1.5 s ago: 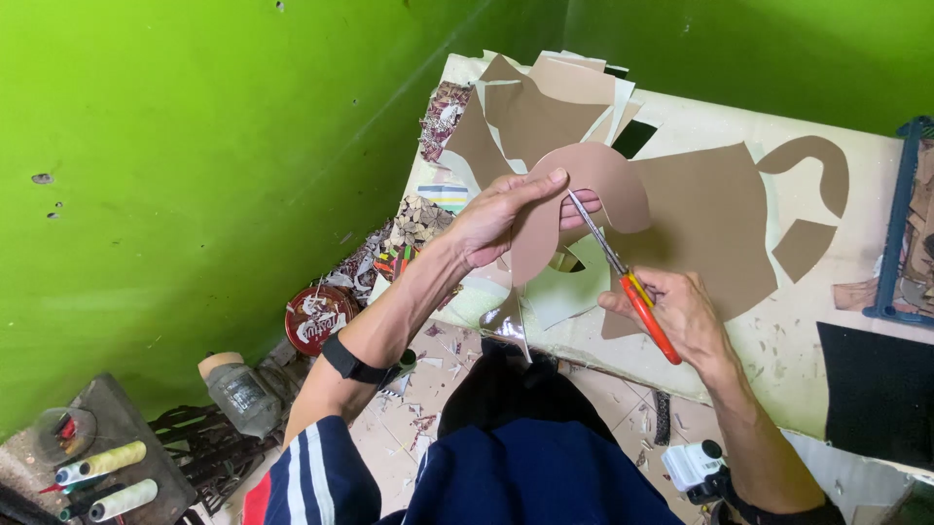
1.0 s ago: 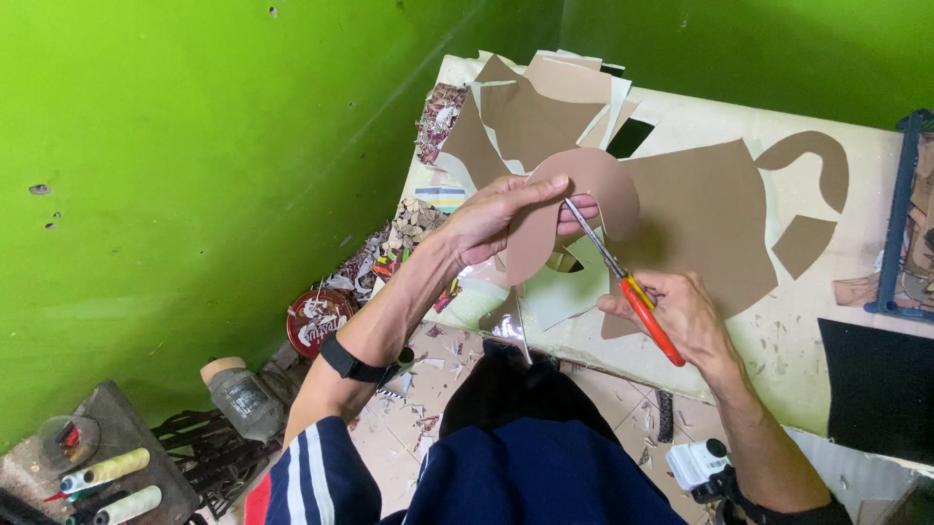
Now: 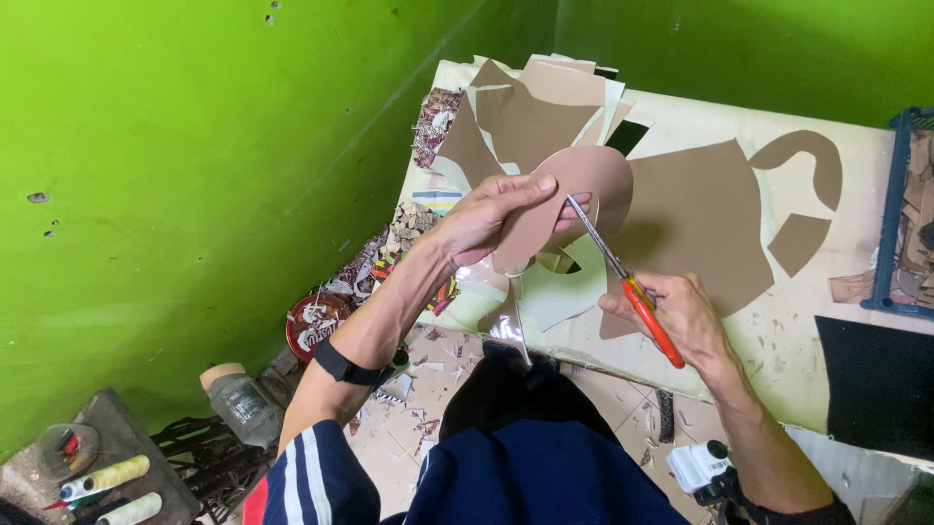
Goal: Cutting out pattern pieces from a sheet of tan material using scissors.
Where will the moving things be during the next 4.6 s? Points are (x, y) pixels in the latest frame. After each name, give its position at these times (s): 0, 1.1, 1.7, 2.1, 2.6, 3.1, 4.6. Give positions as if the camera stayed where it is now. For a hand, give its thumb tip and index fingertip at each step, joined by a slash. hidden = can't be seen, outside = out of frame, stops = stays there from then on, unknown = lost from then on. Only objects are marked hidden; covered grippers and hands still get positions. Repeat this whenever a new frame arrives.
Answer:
scissors with red and yellow handles: (625, 279) (634, 287) (729, 263) (799, 251) (895, 151) (783, 199) (821, 248)
horseshoe-shaped tan piece: (587, 169) (591, 187) (635, 216) (714, 247) (807, 151) (819, 160) (819, 160)
glossy tan sheet with white backing: (560, 295) (560, 295) (560, 295) (560, 295) (560, 295) (550, 291) (695, 244)
left hand: (547, 180)/(576, 190) (556, 189)/(583, 203) (601, 207)/(621, 213) (681, 231)/(690, 238) (595, 232)/(592, 228) (531, 293)/(528, 264) (547, 232)/(528, 185)
right hand: (602, 305)/(637, 316) (615, 321)/(654, 312) (679, 273)/(711, 273) (743, 261)/(770, 262) (832, 169)/(855, 169) (767, 225)/(786, 219) (707, 270)/(750, 260)

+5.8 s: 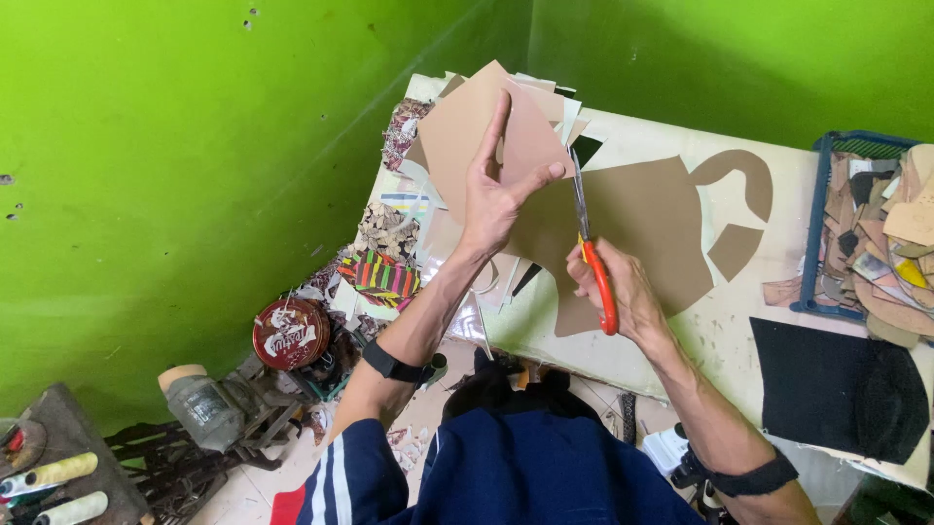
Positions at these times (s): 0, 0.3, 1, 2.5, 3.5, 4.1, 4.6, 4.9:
scissors with red and yellow handles: (585, 241) (567, 237) (560, 237) (576, 230) (591, 239) (585, 231) (594, 243) (606, 250)
glossy tan sheet with white backing: (493, 139) (485, 148) (471, 149) (486, 152) (503, 159) (513, 163) (512, 156) (516, 154)
left hand: (557, 171)/(508, 93) (544, 182)/(493, 104) (526, 186)/(476, 108) (534, 193)/(510, 133) (541, 220)/(533, 155) (538, 212)/(528, 158) (530, 217)/(530, 161) (527, 223)/(533, 169)
right hand: (569, 261)/(573, 260) (549, 259)/(556, 252) (539, 264)/(568, 276) (557, 253)/(576, 264) (575, 263)/(594, 274) (568, 257)/(572, 251) (577, 268)/(599, 279) (588, 280)/(625, 288)

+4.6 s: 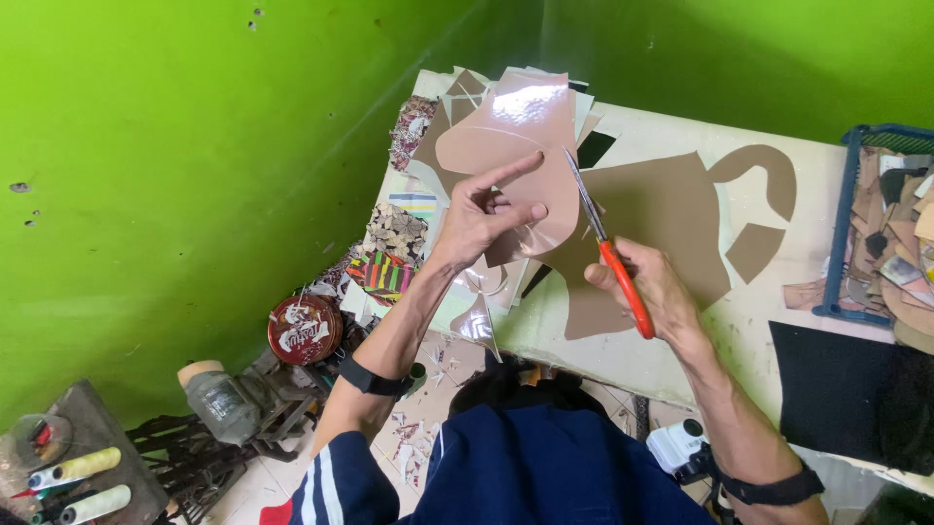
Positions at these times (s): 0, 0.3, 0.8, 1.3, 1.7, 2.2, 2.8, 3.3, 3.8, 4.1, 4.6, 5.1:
scissors with red and yellow handles: (604, 242) (617, 249) (606, 249) (609, 250) (612, 261) (598, 251) (606, 256) (590, 253) (603, 244) (598, 240) (575, 240) (565, 225)
glossy tan sheet with white backing: (518, 155) (522, 153) (547, 161) (546, 173) (542, 183) (552, 202) (550, 212) (548, 234) (529, 225) (465, 162) (461, 104) (457, 109)
left hand: (538, 216)/(537, 158) (535, 222)/(541, 166) (536, 217)/(544, 181) (536, 221)/(547, 187) (524, 202)/(527, 171) (540, 220)/(545, 188) (530, 219)/(538, 188) (542, 239)/(551, 211) (521, 214)/(511, 164) (473, 185)/(432, 150) (520, 167)/(490, 111) (526, 168)/(483, 105)
right hand: (586, 268)/(609, 278) (598, 280)/(636, 288) (600, 278)/(601, 282) (588, 284)/(625, 290) (600, 294)/(623, 299) (579, 282)/(608, 279) (588, 290)/(618, 298) (575, 280)/(602, 279) (584, 277)/(612, 292) (592, 272)/(609, 280) (569, 277)/(565, 258) (547, 251)/(554, 246)

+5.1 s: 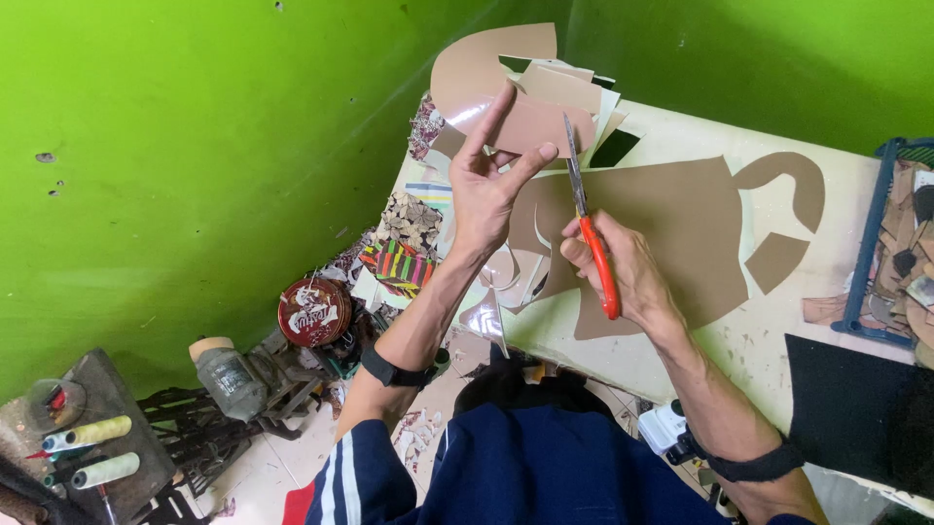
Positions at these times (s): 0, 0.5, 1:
right hand: (564, 241)/(570, 237) (565, 243)/(575, 245) (575, 250)/(600, 262)

